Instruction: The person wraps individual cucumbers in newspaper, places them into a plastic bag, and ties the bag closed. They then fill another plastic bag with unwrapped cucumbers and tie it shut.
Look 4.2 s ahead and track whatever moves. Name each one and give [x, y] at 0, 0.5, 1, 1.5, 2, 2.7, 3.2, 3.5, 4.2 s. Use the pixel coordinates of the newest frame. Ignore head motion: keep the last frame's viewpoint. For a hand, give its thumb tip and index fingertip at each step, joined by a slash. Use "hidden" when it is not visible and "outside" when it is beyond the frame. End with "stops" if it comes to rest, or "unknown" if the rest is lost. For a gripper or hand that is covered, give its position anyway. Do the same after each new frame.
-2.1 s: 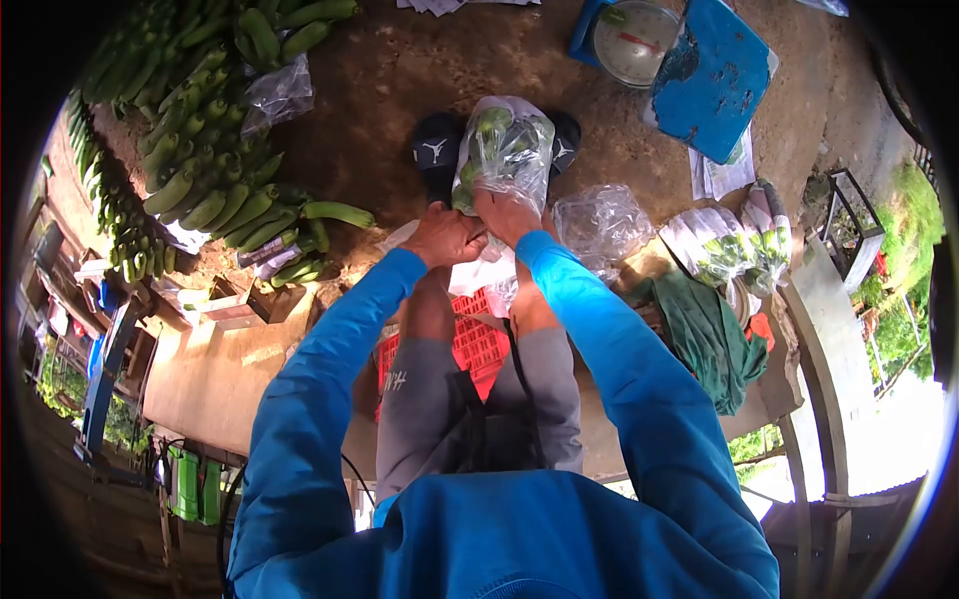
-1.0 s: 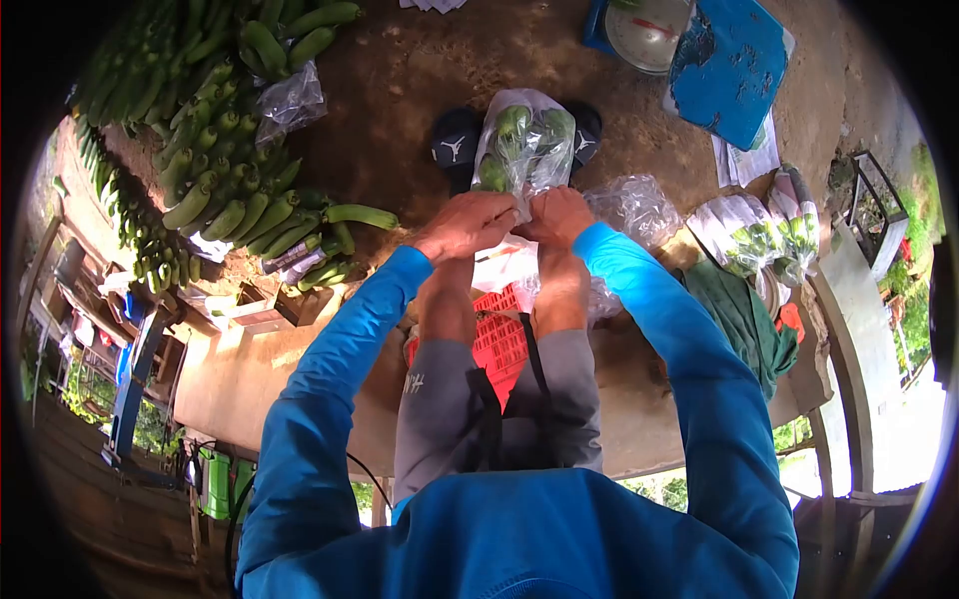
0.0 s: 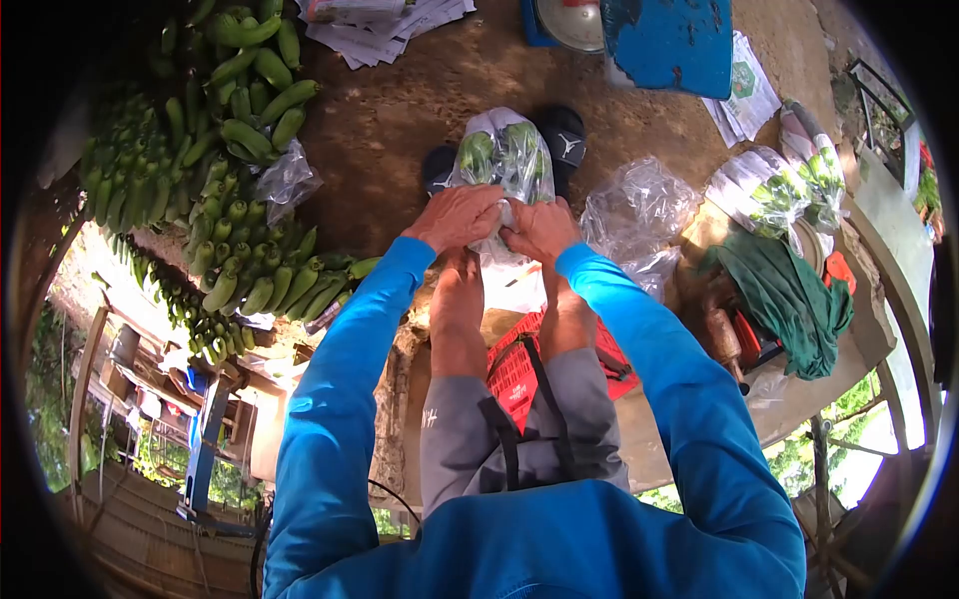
clear plastic bag of newspaper-wrapped cucumbers: [502, 159] [500, 163] [500, 162] [483, 172] [468, 177] stops
left hand: [497, 208]/[497, 199] [501, 192]/[487, 200] [504, 183]/[491, 192] [495, 258]/[487, 244] [489, 234]/[480, 224] [474, 231]/[478, 225] [476, 251]/[482, 241] [462, 260]/[464, 236] [472, 270]/[476, 270]
right hand: [508, 229]/[519, 208] [495, 220]/[507, 199] [498, 220]/[499, 205] [517, 223]/[503, 216] [503, 202]/[499, 210] [506, 222]/[497, 211] [515, 206]/[516, 201] [515, 215]/[512, 210] [519, 152]/[541, 165]

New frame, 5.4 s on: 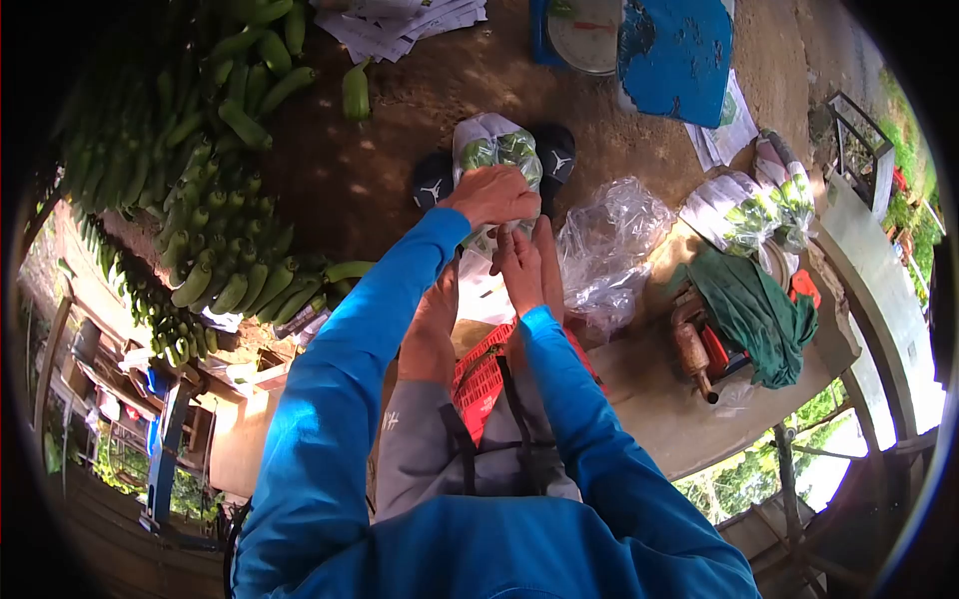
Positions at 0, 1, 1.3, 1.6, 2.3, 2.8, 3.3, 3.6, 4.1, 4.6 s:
left hand: [526, 195]/[512, 196] [486, 223]/[501, 221] [508, 226]/[505, 232] [510, 216]/[500, 226] [496, 210]/[495, 217] [499, 218]/[495, 225] [503, 244]/[495, 218] [479, 239]/[485, 226] [496, 226]/[488, 221] [495, 229]/[487, 234]
right hand: [497, 233]/[490, 236] [506, 220]/[501, 230] [514, 222]/[511, 230] [519, 218]/[515, 220] [513, 211]/[506, 218] [510, 212]/[504, 220] [506, 220]/[496, 219] [514, 221]/[508, 222] [511, 231]/[501, 227] [505, 232]/[506, 224]

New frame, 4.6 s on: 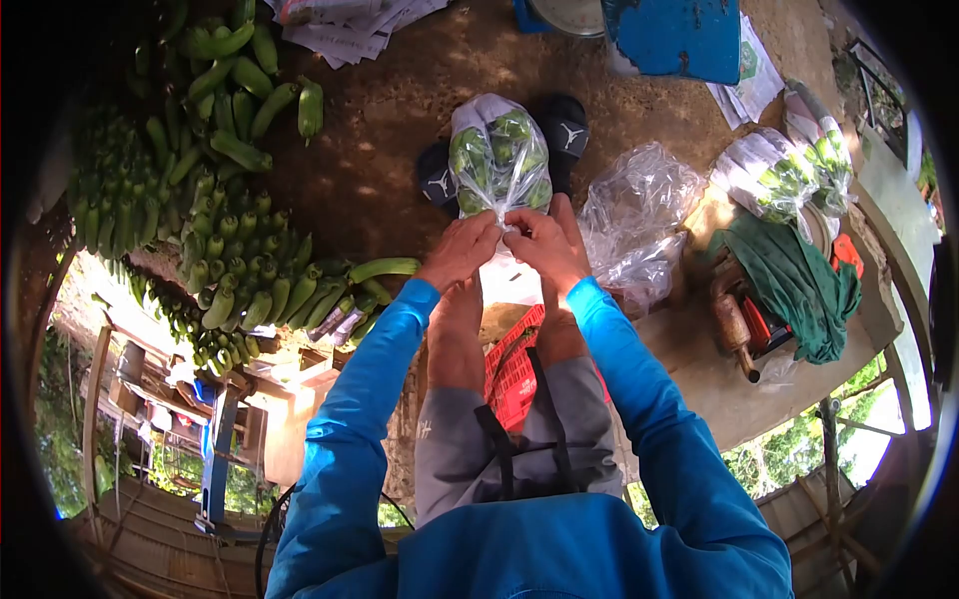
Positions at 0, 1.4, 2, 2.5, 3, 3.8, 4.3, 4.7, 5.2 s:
clear plastic bag of newspaper-wrapped cucumbers: [499, 156] [549, 183] [794, 292] [846, 247] [809, 251] [851, 362] outside outside hidden
left hand: [495, 226]/[490, 231] [477, 372]/[474, 359] [498, 350]/[493, 348] [522, 332]/[515, 333] [538, 329]/[531, 325] [445, 201]/[506, 259] unknown
right hand: [506, 228]/[508, 217] [496, 220]/[505, 205] [656, 257]/[660, 286] [756, 221]/[746, 228] [756, 244]/[744, 240] [743, 282]/[728, 277] [726, 342]/[717, 341] [754, 357]/[745, 356] [832, 178]/[802, 186]

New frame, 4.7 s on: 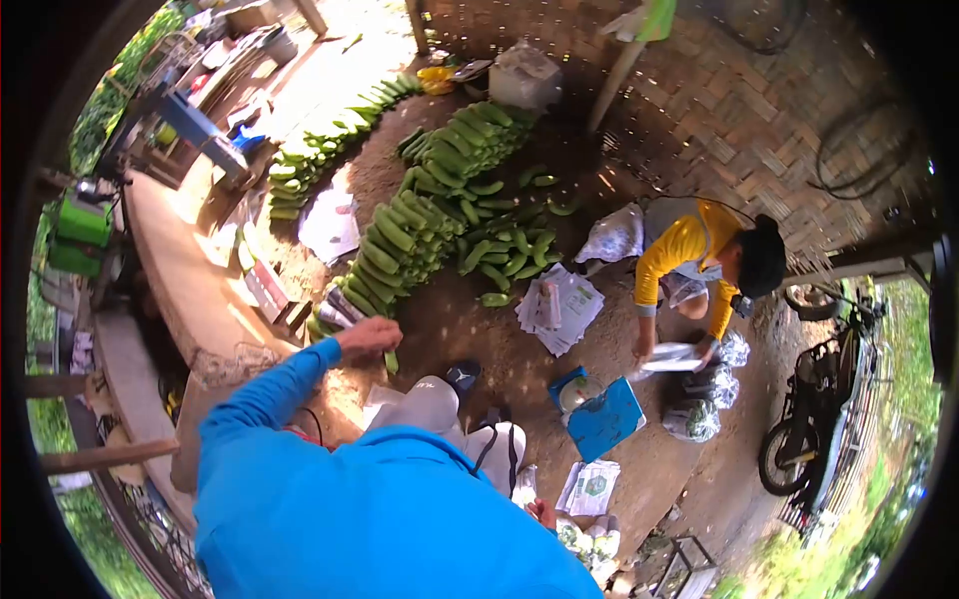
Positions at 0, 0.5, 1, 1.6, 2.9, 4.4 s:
left hand: [397, 333]/[392, 343] [345, 459]/[347, 469] [336, 461]/[341, 468] [258, 413]/[263, 418] [229, 403]/[235, 411] [179, 259]/[183, 261]
right hand: [546, 495]/[539, 498] [605, 423]/[598, 429] [532, 457]/[530, 464] [443, 390]/[444, 395] [385, 392]/[395, 397] [246, 160]/[248, 167]

